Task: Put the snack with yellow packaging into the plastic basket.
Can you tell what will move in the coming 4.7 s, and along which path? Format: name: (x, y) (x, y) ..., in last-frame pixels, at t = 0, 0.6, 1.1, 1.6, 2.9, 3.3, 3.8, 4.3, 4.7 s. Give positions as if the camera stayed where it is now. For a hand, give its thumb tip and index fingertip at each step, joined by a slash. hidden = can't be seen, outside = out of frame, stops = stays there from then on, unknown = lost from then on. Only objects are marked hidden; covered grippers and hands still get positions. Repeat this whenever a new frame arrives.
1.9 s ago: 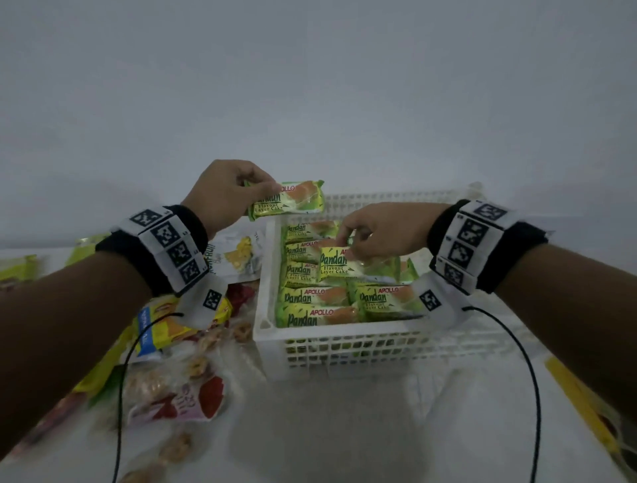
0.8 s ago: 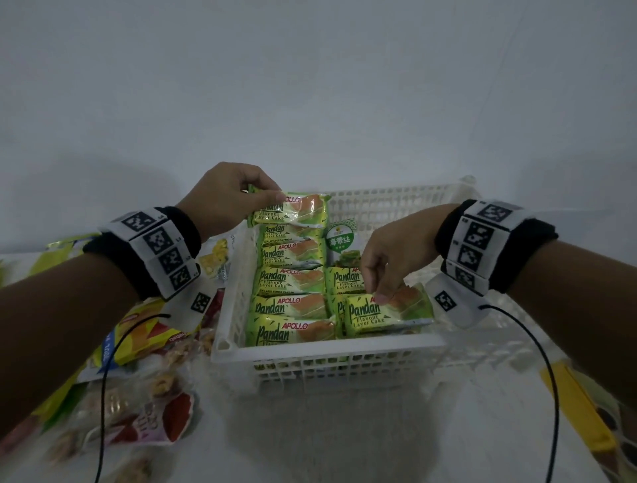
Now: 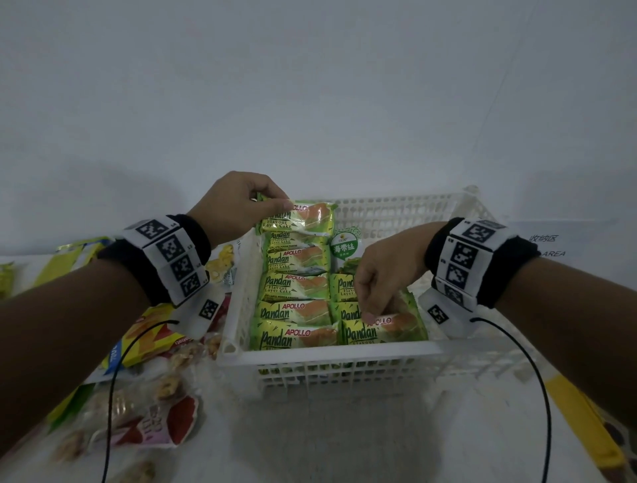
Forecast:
green Apollo pandan cake packet: (297, 217) (289, 213) (303, 214) (313, 234) (293, 233) (289, 234) (289, 234) (289, 234) hidden
left hand: (293, 200)/(288, 205) (283, 196)/(278, 204) (266, 209)/(241, 185) (263, 242)/(245, 217) (261, 242)/(245, 216) (266, 231)/(245, 213) (148, 241)/(128, 212) outside outside
right hand: (366, 320)/(374, 314) (299, 232)/(303, 201) (301, 231)/(304, 207) (310, 245)/(313, 227) (281, 232)/(291, 216) (276, 206)/(289, 193) (182, 214)/(201, 195) outside/(3, 293) outside

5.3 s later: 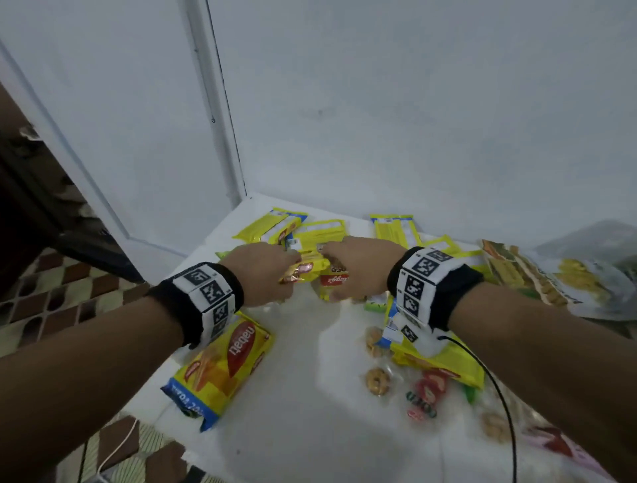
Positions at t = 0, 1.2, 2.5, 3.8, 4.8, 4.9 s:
green Apollo pandan cake packet: hidden (241, 256) (290, 244) (309, 261) (249, 219) (247, 220)
yellow Nabati wafer pack: (304, 267) (335, 295) (333, 345) stops
yellow Nabati wafer pack: hidden (298, 274) (267, 276) stops
left hand: (290, 284)/(290, 265) (250, 252)/(243, 230) (280, 255)/(271, 223) (296, 255)/(311, 221) (232, 220)/(232, 210) (230, 220)/(230, 210)
right hand: (330, 298)/(329, 259) (342, 263)/(353, 245) (303, 240)/(319, 203) (316, 259)/(313, 247) (273, 281)/(279, 273) (257, 296)/(261, 288)

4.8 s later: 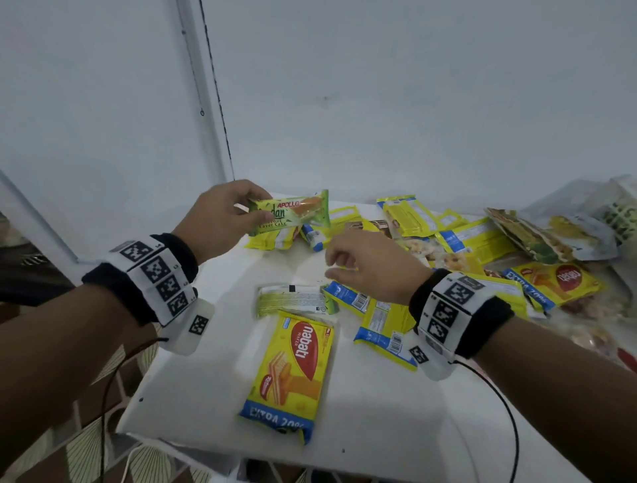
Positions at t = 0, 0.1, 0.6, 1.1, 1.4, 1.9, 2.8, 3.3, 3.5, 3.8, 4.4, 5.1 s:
green Apollo pandan cake packet: (291, 211) (288, 212) (288, 218) (283, 210) (279, 205) (340, 179) outside outside outside outside outside outside
green Apollo pandan cake packet: (296, 300) (296, 300) (288, 300) (285, 274) (286, 279) (327, 255) outside outside outside outside outside outside
left hand: (272, 215)/(270, 204) (270, 215)/(267, 204) (270, 219)/(269, 208) (268, 212)/(265, 203) (265, 207)/(262, 198) (323, 183)/(321, 173) outside outside outside outside outside outside
right hand: (328, 272)/(332, 263) (312, 291)/(311, 282) (289, 311)/(280, 292) (292, 278)/(278, 263) (284, 282)/(280, 269) (331, 250)/(322, 239) outside outside outside outside outside outside

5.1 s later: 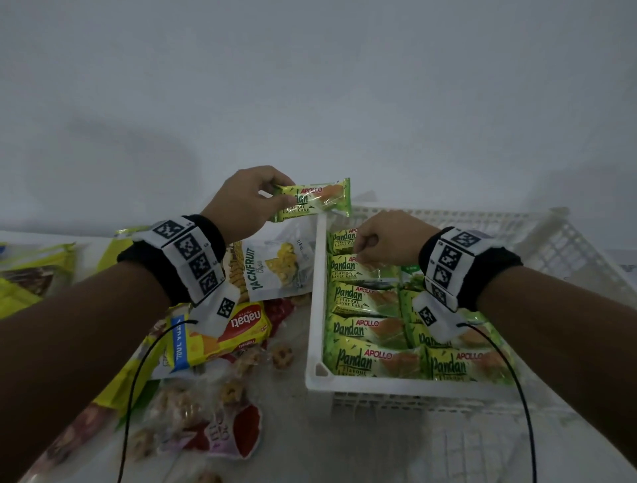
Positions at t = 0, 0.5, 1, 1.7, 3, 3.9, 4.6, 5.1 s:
green Apollo pandan cake packet: (313, 199) (343, 215) (385, 259) (365, 290) (372, 299) stops
yellow Nabati wafer pack: (129, 373) (129, 373) (129, 373) (129, 373) (129, 373) (129, 373) (115, 362) (12, 281)
left hand: (295, 195)/(293, 188) (329, 209)/(326, 201) (352, 219)/(334, 188) (338, 253)/(320, 224) (347, 256)/(315, 223) (136, 332)/(144, 297) (75, 390)/(107, 341) outside
right hand: (357, 256)/(357, 254) (368, 229)/(387, 213) (392, 280)/(388, 251) (369, 312)/(364, 281) (362, 263)/(368, 245) (125, 288)/(164, 264) (152, 378)/(183, 341) (143, 385)/(175, 343)

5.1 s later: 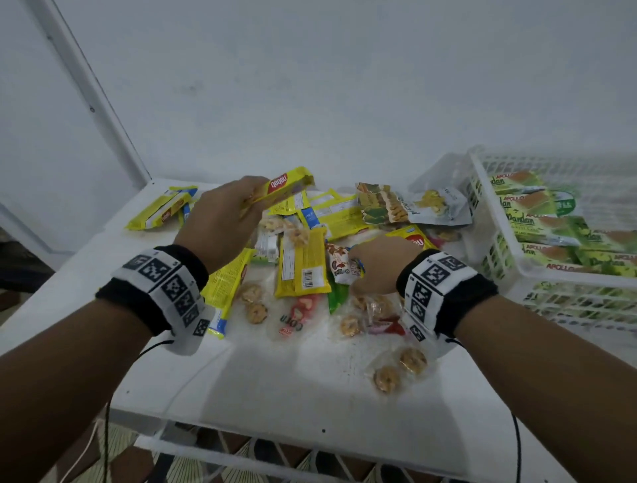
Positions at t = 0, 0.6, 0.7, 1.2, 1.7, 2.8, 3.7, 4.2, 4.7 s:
green Apollo pandan cake packet: (267, 244) (267, 244) (267, 244) (267, 244) (267, 244) (274, 212) (198, 244) (238, 217) (315, 199)
yellow Nabati wafer pack: (204, 235) (204, 235) (204, 235) (204, 235) (206, 237) hidden (209, 257) stops
yellow Nabati wafer pack: (279, 189) (191, 193) (180, 197) (182, 221) hidden hidden hidden hidden hidden
yellow Nabati wafer pack: (303, 263) (300, 266) (300, 266) (302, 268) (325, 276) stops
left hand: (264, 199)/(269, 182) (175, 207)/(181, 194) (165, 212)/(169, 201) (201, 233)/(182, 201) (254, 243)/(249, 215) (244, 198)/(246, 204) (183, 248)/(177, 242) (236, 216)/(234, 204) (307, 199)/(306, 147)
right hand: (347, 284)/(356, 260) (295, 270)/(289, 239) (290, 278)/(280, 246) (280, 279)/(273, 249) (310, 290)/(307, 260) (308, 277)/(310, 240) (214, 244)/(220, 221) (252, 208)/(264, 183) (319, 197)/(316, 188)

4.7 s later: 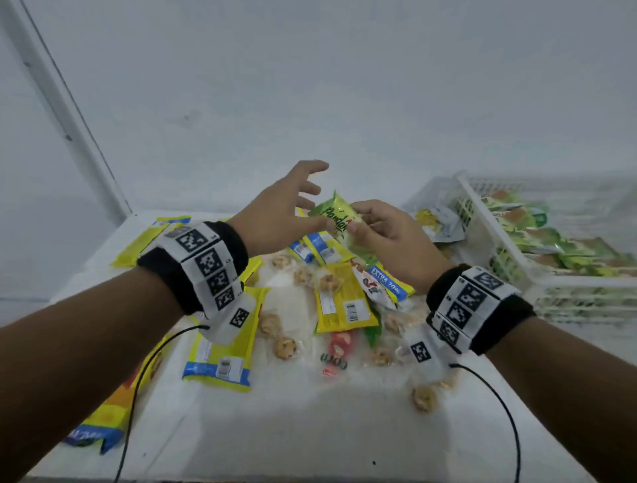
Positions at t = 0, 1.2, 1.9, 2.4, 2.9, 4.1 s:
green Apollo pandan cake packet: (343, 224) (353, 186) (353, 167) (371, 190) (373, 196) (369, 210)
yellow Nabati wafer pack: (390, 277) (390, 277) (390, 277) (404, 272) (403, 269) (402, 265)
white jackfruit chips bag: (436, 223) (445, 209) (366, 196) (393, 208) stops
brown and green snack bag: hidden (387, 223) (313, 235) (312, 241) stops
left hand: (336, 224)/(329, 174) (342, 185)/(324, 180) (339, 166)/(324, 162) (362, 185)/(345, 181) (365, 191)/(347, 188) (359, 208)/(341, 202)
right hand: (348, 222)/(341, 213) (394, 253)/(389, 215) (318, 264)/(310, 254) (400, 248)/(401, 245) (400, 284)/(395, 260) (408, 271)/(405, 260)

